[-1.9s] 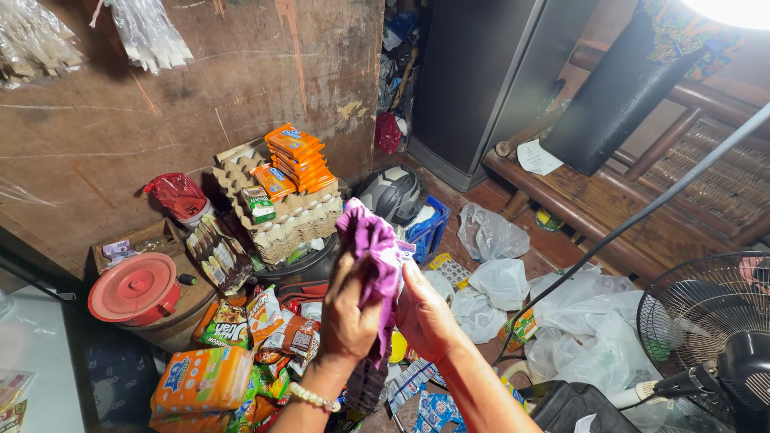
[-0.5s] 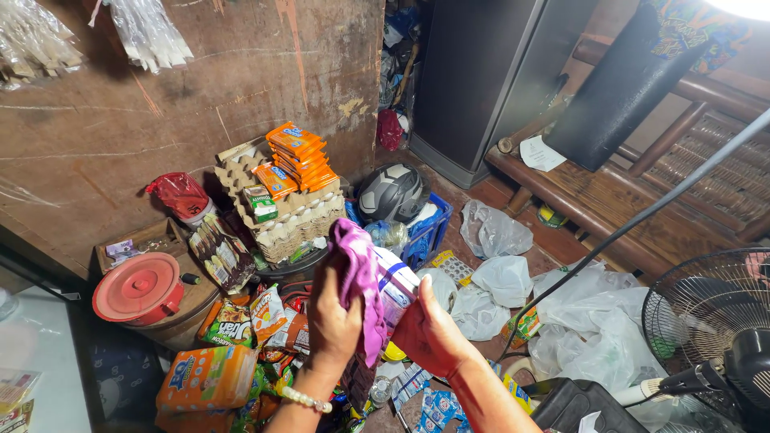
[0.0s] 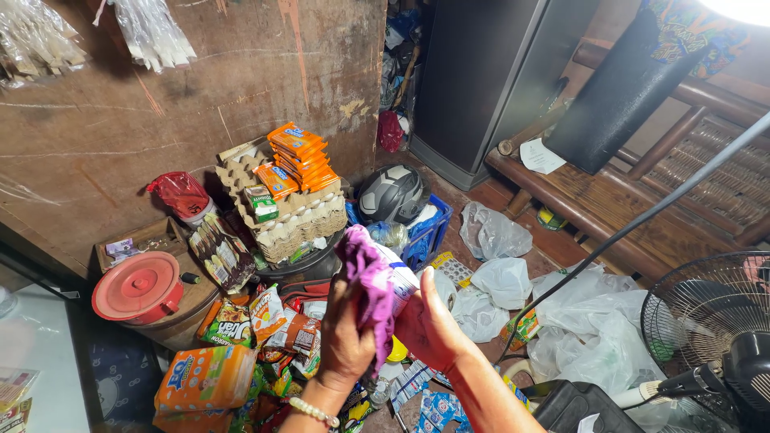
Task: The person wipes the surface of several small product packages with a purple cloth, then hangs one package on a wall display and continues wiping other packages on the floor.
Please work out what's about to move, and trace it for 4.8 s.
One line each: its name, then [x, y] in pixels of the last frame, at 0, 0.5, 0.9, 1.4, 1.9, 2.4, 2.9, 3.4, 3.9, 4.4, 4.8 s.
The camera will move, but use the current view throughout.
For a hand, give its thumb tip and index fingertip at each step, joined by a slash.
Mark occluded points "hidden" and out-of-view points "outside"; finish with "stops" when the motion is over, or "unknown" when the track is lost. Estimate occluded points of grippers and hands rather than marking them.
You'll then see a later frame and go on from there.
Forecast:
purple cloth: [372, 286] [335, 303] [326, 282] [345, 277] [372, 289] [327, 300] [324, 268] [325, 265] [387, 274] [371, 282] [326, 280]
blue Bear Brand sachet strip: [398, 277] [395, 276] [372, 294] [383, 288] [398, 289] [382, 278] [367, 301] [371, 291] [389, 380] [398, 269] [381, 284]
left hand: [382, 309]/[369, 271] [337, 300]/[313, 274] [327, 272]/[305, 262] [347, 270]/[329, 260] [368, 299]/[362, 263] [324, 294]/[308, 268] [322, 260]/[306, 248] [321, 256]/[302, 240] [388, 323]/[393, 276] [370, 313]/[364, 272] [320, 268]/[314, 259]
right hand: [431, 270]/[372, 273] [469, 241]/[397, 247] [418, 267]/[358, 290] [431, 275]/[359, 284] [432, 266]/[360, 289] [459, 250]/[378, 256] [411, 283]/[348, 317] [435, 281]/[350, 304] [444, 271]/[372, 274] [446, 264]/[354, 280] [434, 263]/[366, 283]

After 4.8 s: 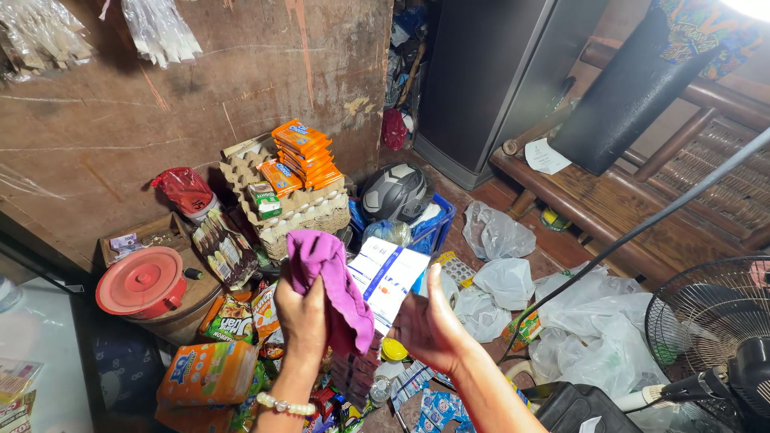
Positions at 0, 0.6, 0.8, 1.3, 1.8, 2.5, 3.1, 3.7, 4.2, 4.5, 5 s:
purple cloth: [330, 279] [343, 278] [364, 280] [366, 284] [330, 282] [359, 280] [367, 290] [338, 272] [347, 274] [370, 273] [385, 285]
blue Bear Brand sachet strip: [384, 284] [378, 296] [385, 294] [402, 290] [376, 296] [386, 293] [394, 291] [385, 312] [387, 316] [404, 291] [394, 291]
left hand: [323, 267]/[318, 257] [338, 279]/[325, 257] [374, 315]/[358, 282] [371, 307]/[356, 276] [324, 272]/[314, 262] [375, 321]/[363, 285] [369, 315]/[356, 282] [326, 263]/[318, 254] [337, 264]/[328, 252] [375, 311]/[362, 274] [384, 321]/[375, 284]
right hand: [438, 264]/[369, 282] [439, 269]/[359, 285] [438, 272]/[361, 281] [443, 270]/[363, 280] [422, 269]/[367, 293] [431, 274]/[359, 292] [441, 276]/[364, 282] [420, 282]/[363, 306] [440, 276]/[368, 300] [447, 268]/[368, 280] [447, 270]/[379, 280]

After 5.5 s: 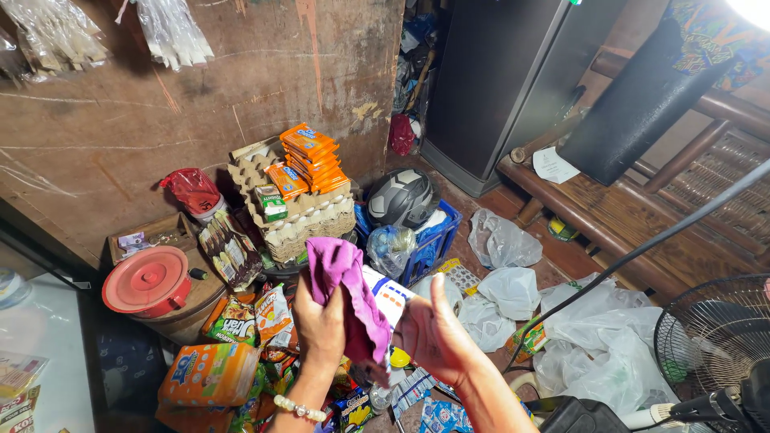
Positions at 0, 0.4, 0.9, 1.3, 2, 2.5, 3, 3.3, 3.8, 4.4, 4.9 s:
purple cloth: [349, 289] [343, 273] [371, 288] [417, 299] outside outside outside outside outside hidden hidden
blue Bear Brand sachet strip: [387, 298] [387, 310] [400, 299] [437, 303] [579, 352] outside outside outside [563, 369] [431, 138] [345, 18]
left hand: [339, 279]/[330, 265] [337, 265]/[324, 255] [372, 302]/[359, 270] [423, 332]/[417, 294] outside outside outside outside [515, 399]/[503, 363] [373, 228]/[368, 218] [305, 152]/[299, 142]
right hand: [440, 272]/[369, 289] [425, 290]/[361, 303] [450, 280]/[376, 289] [470, 298]/[406, 295] [617, 360]/[568, 327] outside/[652, 432] outside outside [675, 410]/[609, 389] [502, 107]/[473, 109] outside

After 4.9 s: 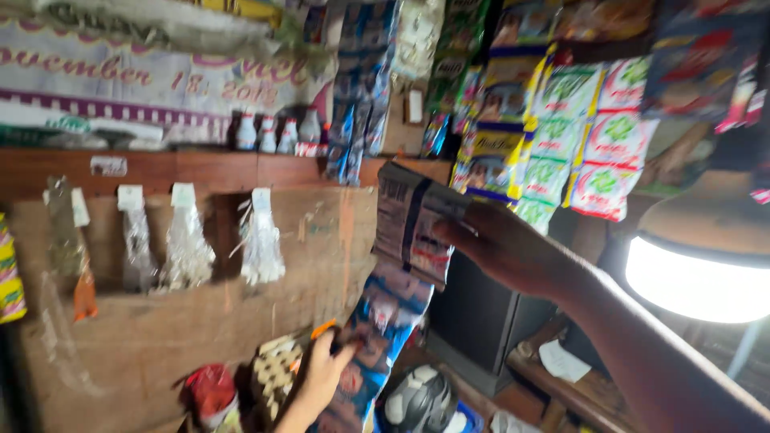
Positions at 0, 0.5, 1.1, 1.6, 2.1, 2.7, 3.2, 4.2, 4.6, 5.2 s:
blue Bear Brand sachet strip: [403, 259] [363, 286] [362, 277] [347, 187] [404, 34] [420, 25] [398, 70] [390, 68] [434, 86] [442, 82]
left hand: [355, 346]/[349, 336] [351, 290]/[347, 286] [342, 282]/[347, 264] [334, 193]/[343, 189] [383, 29]/[390, 33] outside outside outside outside [405, 7]/outside
right hand: [440, 231]/[441, 220] [383, 276]/[387, 271] [379, 260]/[383, 254] [359, 168]/[359, 160] outside outside outside [422, 17]/[434, 22] [473, 4]/outside [467, 2]/outside

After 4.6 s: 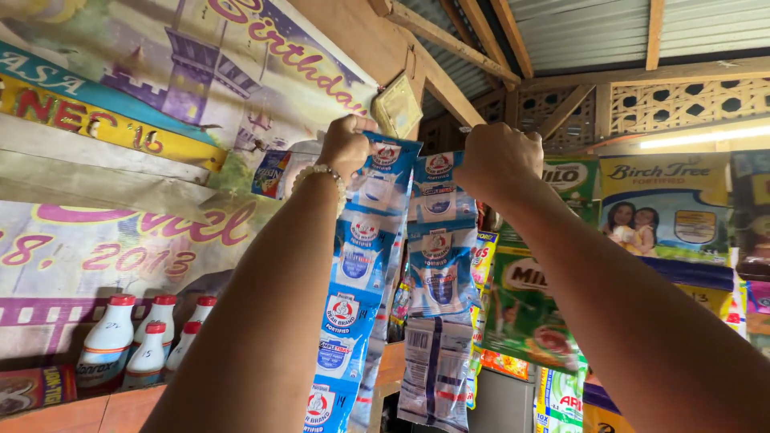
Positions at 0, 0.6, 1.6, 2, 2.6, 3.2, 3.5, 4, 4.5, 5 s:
blue Bear Brand sachet strip: [415, 259] [432, 265] [434, 278] [427, 279] [381, 250] [376, 246] [369, 224] [414, 121] [408, 204] [409, 246]
left hand: [371, 144]/[376, 128] [374, 159]/[379, 142] [397, 212]/[375, 150] [372, 267]/[348, 215] [346, 319]/[330, 262] [350, 223]/[345, 244] [323, 151]/[334, 159] [388, 67]/[402, 74] [375, 211]/[386, 217] [345, 390]/[350, 361]
right hand: [473, 175]/[482, 169] [467, 173]/[489, 160] [445, 193]/[465, 152] [436, 255]/[422, 238] [385, 329]/[384, 316] [365, 326]/[376, 317] [345, 318]/[369, 295] [392, 193]/[436, 199] [348, 241]/[404, 228] outside/[289, 406]

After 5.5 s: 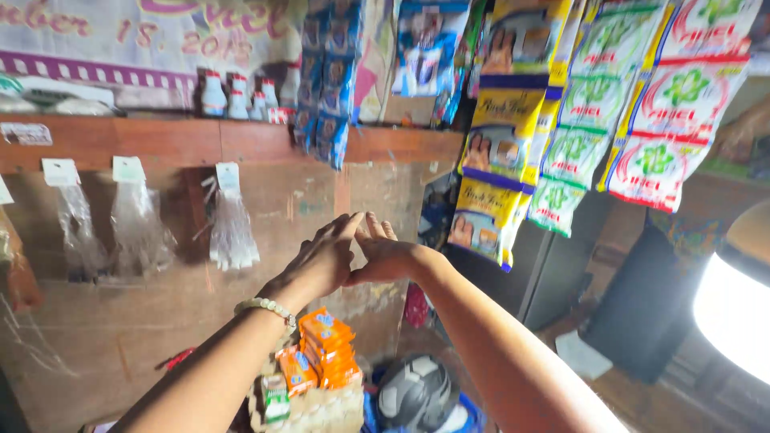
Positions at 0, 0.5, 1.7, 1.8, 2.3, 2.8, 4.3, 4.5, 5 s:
left hand: [344, 258]/[353, 215] outside/[383, 394] outside outside outside outside outside outside outside
right hand: [344, 289]/[352, 222] outside/[393, 394] outside outside outside outside outside outside outside

